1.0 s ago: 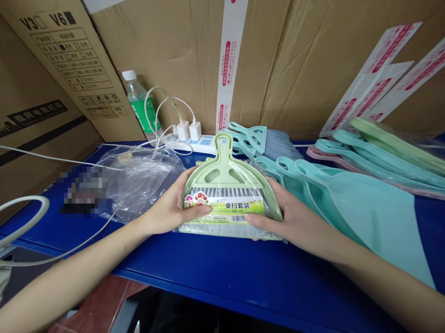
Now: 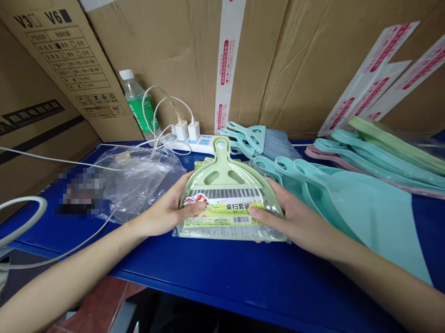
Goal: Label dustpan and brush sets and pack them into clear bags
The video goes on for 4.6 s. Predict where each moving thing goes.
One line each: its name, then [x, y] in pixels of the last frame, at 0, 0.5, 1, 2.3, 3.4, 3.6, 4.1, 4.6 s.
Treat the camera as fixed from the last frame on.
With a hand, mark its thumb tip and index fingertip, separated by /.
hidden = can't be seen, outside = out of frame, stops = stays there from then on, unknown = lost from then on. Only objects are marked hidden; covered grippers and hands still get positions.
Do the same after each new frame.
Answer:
green dustpan and brush set in labeled clear bag: [226, 197] [226, 197] [225, 189] [227, 190] [235, 202] stops
left hand: [209, 203]/[210, 170] [209, 198]/[208, 169] [205, 190]/[203, 172] [204, 188]/[201, 177] [200, 183]/[199, 197] [203, 186]/[202, 198] [205, 184]/[191, 199] [203, 181]/[192, 198]
right hand: [242, 210]/[234, 174] [246, 203]/[237, 170] [257, 185]/[235, 180] [232, 206]/[227, 185] [260, 194]/[244, 170] [266, 195]/[248, 171] [259, 201]/[250, 172] [259, 200]/[249, 178]

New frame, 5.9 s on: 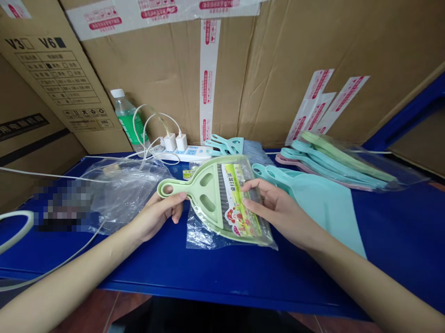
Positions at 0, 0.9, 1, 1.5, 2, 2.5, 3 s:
green dustpan and brush set in labeled clear bag: [220, 197] [216, 193] [214, 192] [215, 195] [209, 189] [209, 189] [213, 191]
left hand: [194, 195]/[178, 203] [190, 195]/[175, 205] [189, 194]/[172, 202] [189, 196]/[184, 201] [186, 193]/[177, 196] [186, 189]/[185, 195] [190, 192]/[185, 205]
right hand: [239, 198]/[243, 193] [239, 199]/[229, 187] [236, 209]/[226, 187] [240, 228]/[224, 187] [239, 210]/[233, 193] [247, 208]/[225, 198] [258, 203]/[230, 199]

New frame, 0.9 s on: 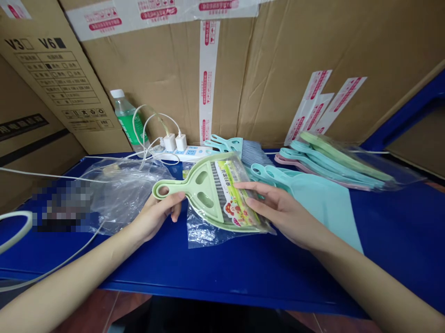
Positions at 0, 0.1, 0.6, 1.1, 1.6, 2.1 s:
left hand: [190, 194]/[174, 205] [188, 194]/[172, 202] [189, 196]/[184, 201] [186, 192]/[177, 196] [186, 189]/[185, 195] [190, 192]/[185, 205]
right hand: [238, 199]/[229, 187] [236, 208]/[225, 187] [239, 228]/[224, 187] [239, 209]/[233, 192] [246, 208]/[225, 197] [257, 202]/[230, 199]

